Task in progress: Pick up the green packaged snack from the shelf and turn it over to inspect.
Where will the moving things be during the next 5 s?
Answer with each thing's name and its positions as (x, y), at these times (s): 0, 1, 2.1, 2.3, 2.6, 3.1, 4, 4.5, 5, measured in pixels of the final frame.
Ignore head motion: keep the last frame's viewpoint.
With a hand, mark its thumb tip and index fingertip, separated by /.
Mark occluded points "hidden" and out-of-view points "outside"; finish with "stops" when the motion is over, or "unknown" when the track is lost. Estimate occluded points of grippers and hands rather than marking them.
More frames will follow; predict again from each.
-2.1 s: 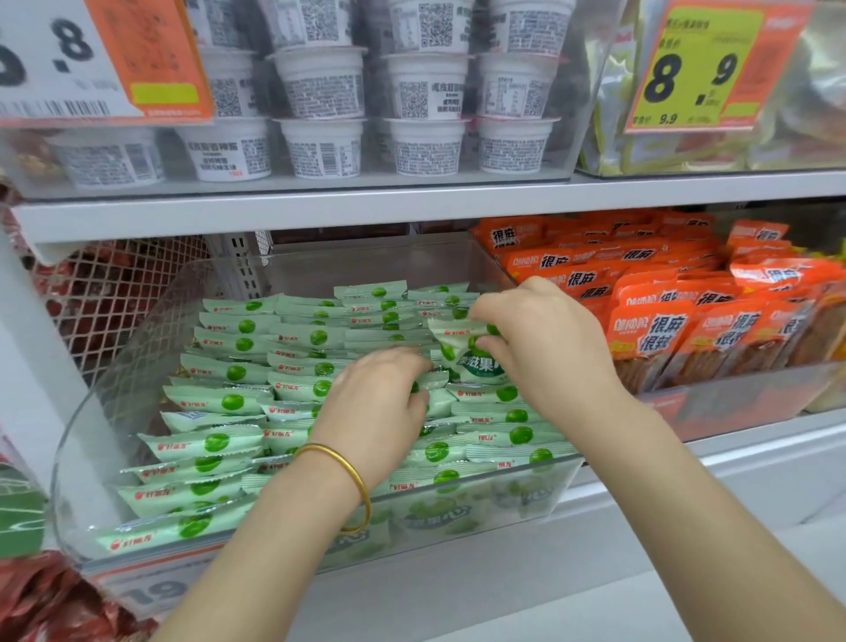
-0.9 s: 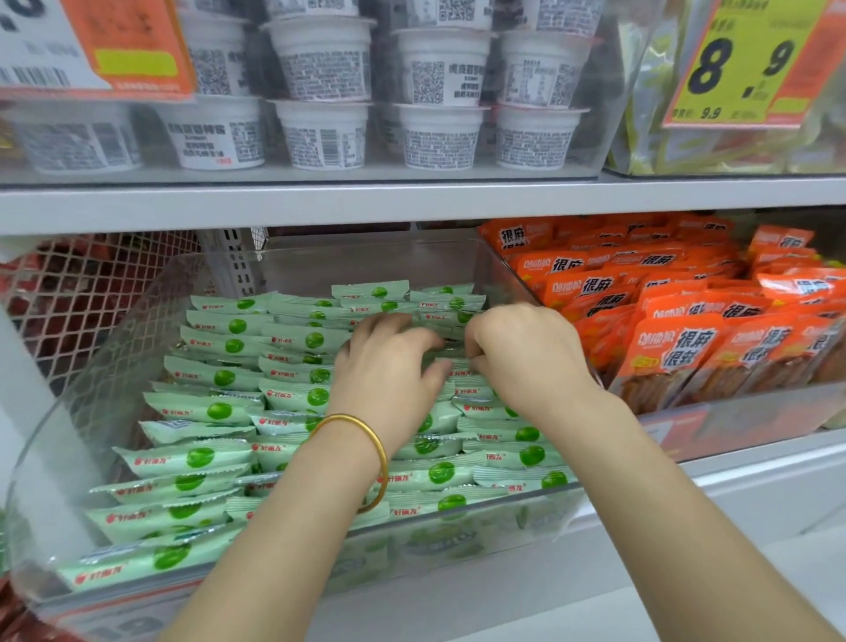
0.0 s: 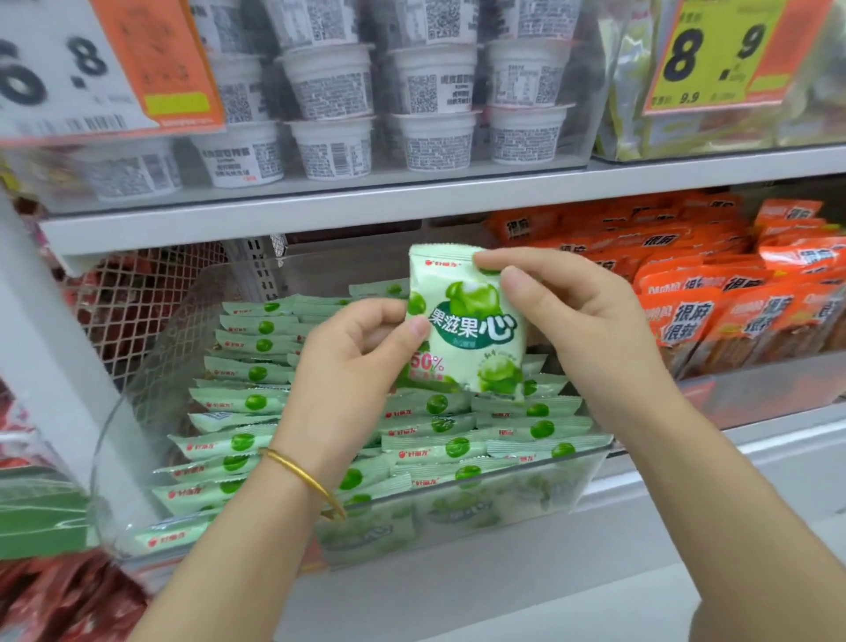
green snack packet: (465, 320) (483, 326) (469, 332) (467, 331) (434, 299) (487, 310) (472, 343) stops
left hand: (427, 315)/(436, 317) (460, 353)/(447, 296) (478, 366)/(446, 260) (476, 363)/(441, 249) (388, 298)/(364, 270) (421, 322)/(431, 309) (457, 343)/(462, 302) (456, 343)/(468, 325) (459, 353)/(467, 340)
right hand: (500, 275)/(478, 251) (518, 280)/(507, 254) (486, 308)/(475, 253) (487, 304)/(482, 253) (539, 304)/(494, 243) (515, 306)/(508, 290) (488, 329)/(473, 321) (512, 350)/(470, 342) (517, 309)/(486, 305)

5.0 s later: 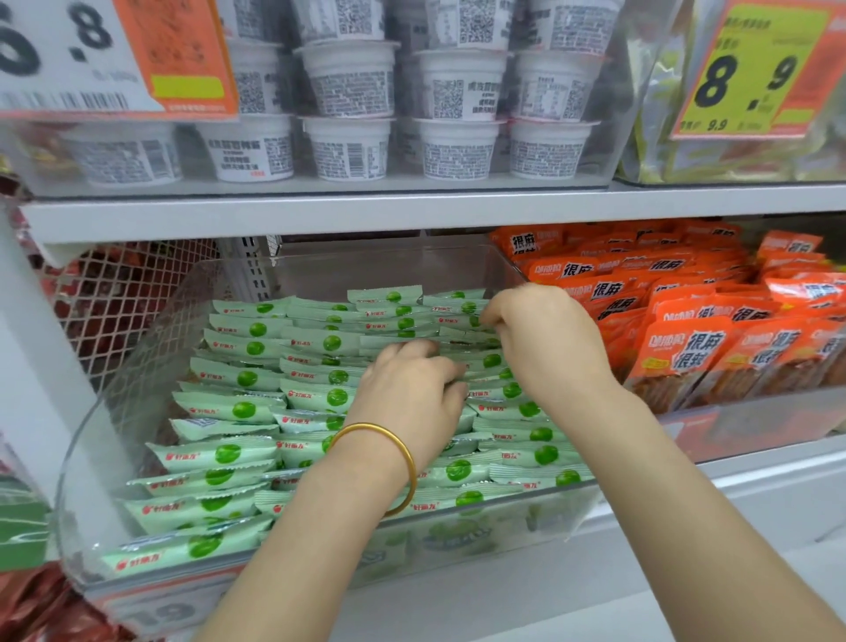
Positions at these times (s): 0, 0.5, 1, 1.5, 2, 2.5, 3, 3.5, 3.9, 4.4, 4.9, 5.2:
green snack packet: hidden (463, 355) (492, 338) (495, 327) (497, 340) (479, 348) (483, 344) (471, 322) (506, 318) (470, 356) hidden hidden
left hand: (462, 369)/(469, 355) (458, 379)/(473, 357) (476, 362)/(476, 309) (487, 409)/(465, 289) (488, 407)/(488, 283) (463, 345)/(447, 300) (485, 365)/(428, 273) (410, 286)/(433, 306) (443, 355)/(468, 345) (439, 367)/(472, 365) (447, 353)/(457, 345) (449, 353)/(458, 360)
right hand: (523, 326)/(491, 320) (497, 342)/(483, 338) (523, 283)/(515, 273) (533, 299)/(513, 264) (523, 314)/(523, 282) (554, 285)/(522, 282) (513, 320)/(521, 267) (501, 323)/(495, 291) (521, 319)/(518, 298) (496, 350)/(482, 338) (511, 344)/(486, 339) (485, 318)/(476, 315)

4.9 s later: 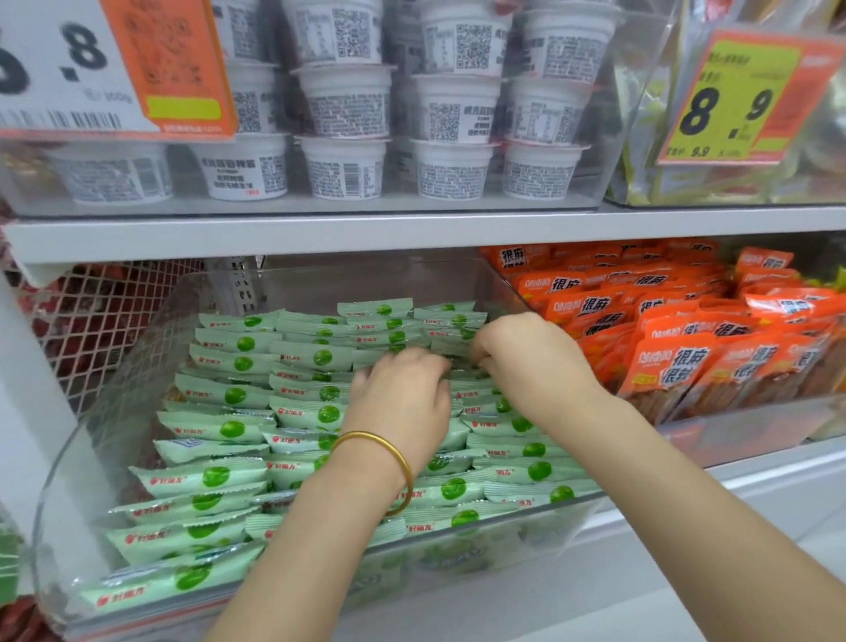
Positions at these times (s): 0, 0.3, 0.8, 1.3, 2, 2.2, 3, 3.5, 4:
green snack packet: hidden hidden (449, 350) (466, 361) (470, 361) (480, 359) (484, 345) (468, 359) (482, 359)
left hand: (440, 368)/(449, 359) (441, 368)/(450, 374) (434, 376)/(448, 377) (464, 367)/(472, 338) (479, 442)/(441, 296) (473, 446)/(435, 282) (479, 433)/(461, 332) (448, 348)/(441, 308) (489, 393)/(449, 307)
right hand: (502, 358)/(477, 353) (476, 332)/(468, 329) (484, 335)/(470, 332) (489, 297)/(476, 290) (512, 322)/(495, 298) (516, 322)/(507, 298) (522, 325)/(516, 296) (499, 347)/(502, 278) (505, 346)/(511, 300)

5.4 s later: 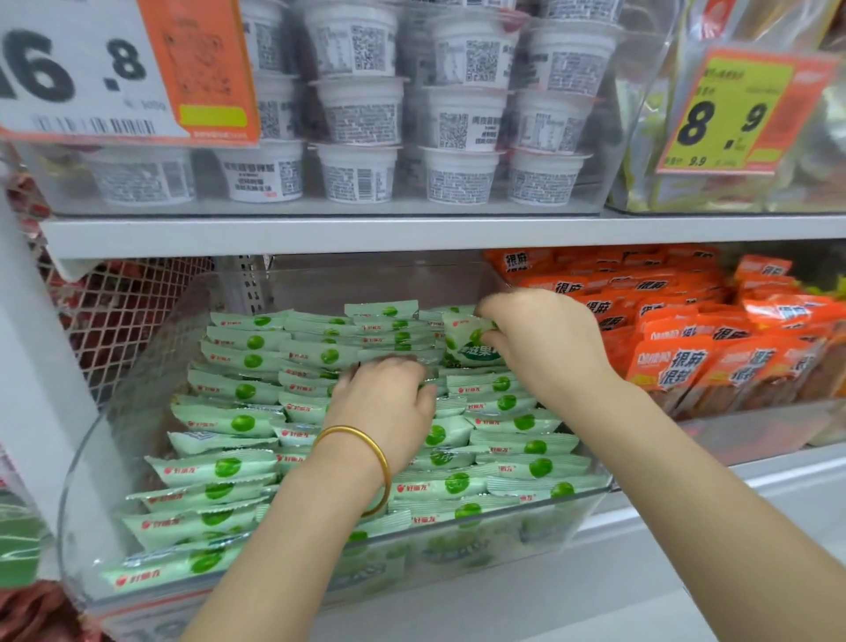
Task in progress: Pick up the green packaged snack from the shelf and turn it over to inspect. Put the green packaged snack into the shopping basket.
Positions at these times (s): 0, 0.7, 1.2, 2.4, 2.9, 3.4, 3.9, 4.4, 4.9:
green snack packet: (473, 342) (462, 355) (484, 355) hidden hidden hidden hidden hidden hidden
green snack packet: hidden hidden hidden (455, 337) (453, 334) (444, 397) (449, 423) hidden outside
left hand: (430, 373)/(425, 380) (431, 370)/(426, 366) (427, 373)/(428, 359) (415, 364)/(420, 338) (452, 353)/(417, 280) (404, 348)/(405, 314) (397, 356)/(401, 336) outside outside
right hand: (497, 325)/(485, 315) (491, 355)/(468, 340) (439, 380)/(452, 385) (490, 340)/(481, 337) (491, 298)/(486, 309) (484, 337)/(480, 289) (491, 348)/(510, 334) outside outside

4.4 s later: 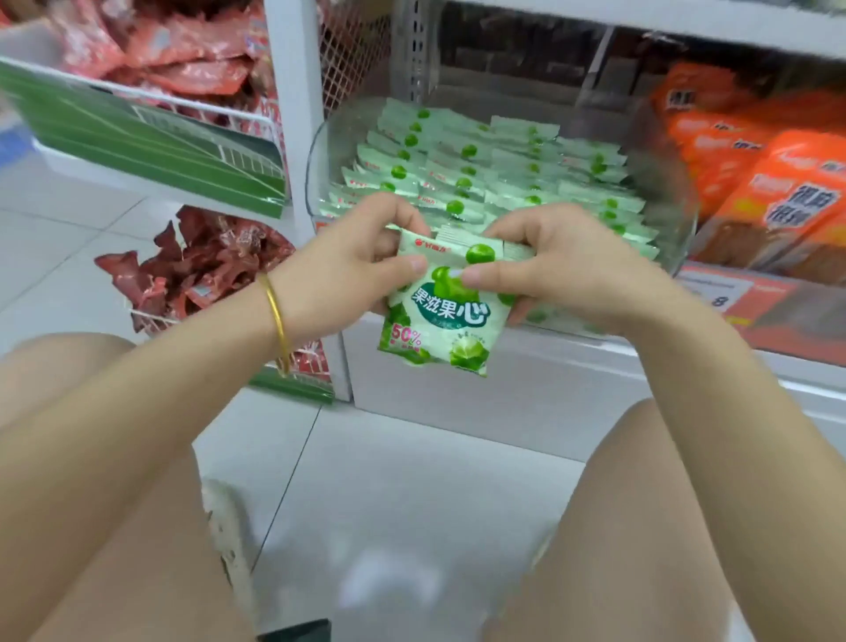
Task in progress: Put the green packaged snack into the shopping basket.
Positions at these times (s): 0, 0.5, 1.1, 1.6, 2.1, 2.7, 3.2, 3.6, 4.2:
green snack packet: (448, 300) (238, 327) hidden hidden hidden hidden hidden hidden hidden
left hand: (425, 257)/(432, 240) (271, 376)/(277, 354) unknown
right hand: (457, 276)/(460, 273) (278, 352)/(292, 349) outside unknown

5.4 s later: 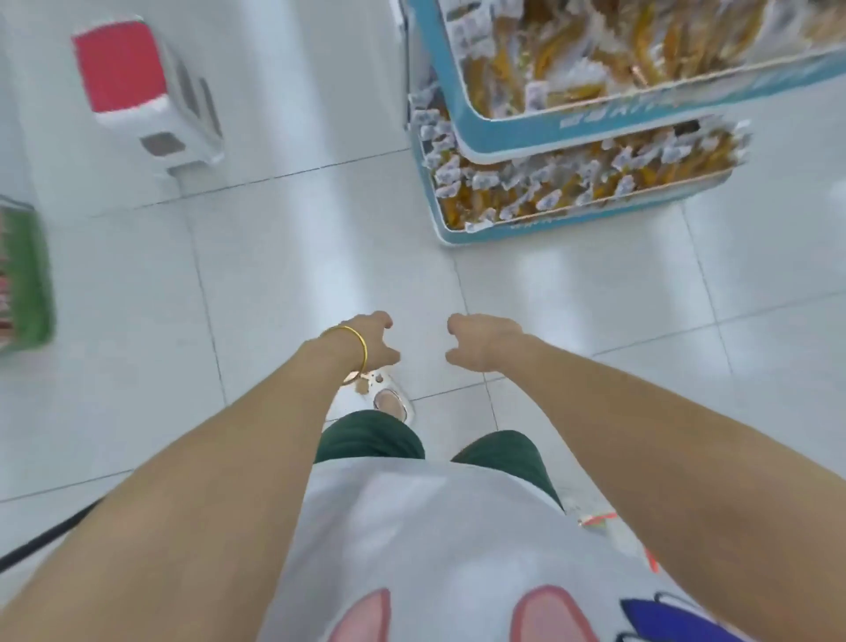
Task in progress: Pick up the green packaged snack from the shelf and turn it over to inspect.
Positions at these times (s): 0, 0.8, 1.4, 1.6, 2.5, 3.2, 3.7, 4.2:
left hand: (398, 352)/(388, 320) (9, 99)/outside outside outside outside outside outside outside
right hand: (451, 345)/(454, 329) (58, 54)/(71, 56) outside outside outside outside outside outside

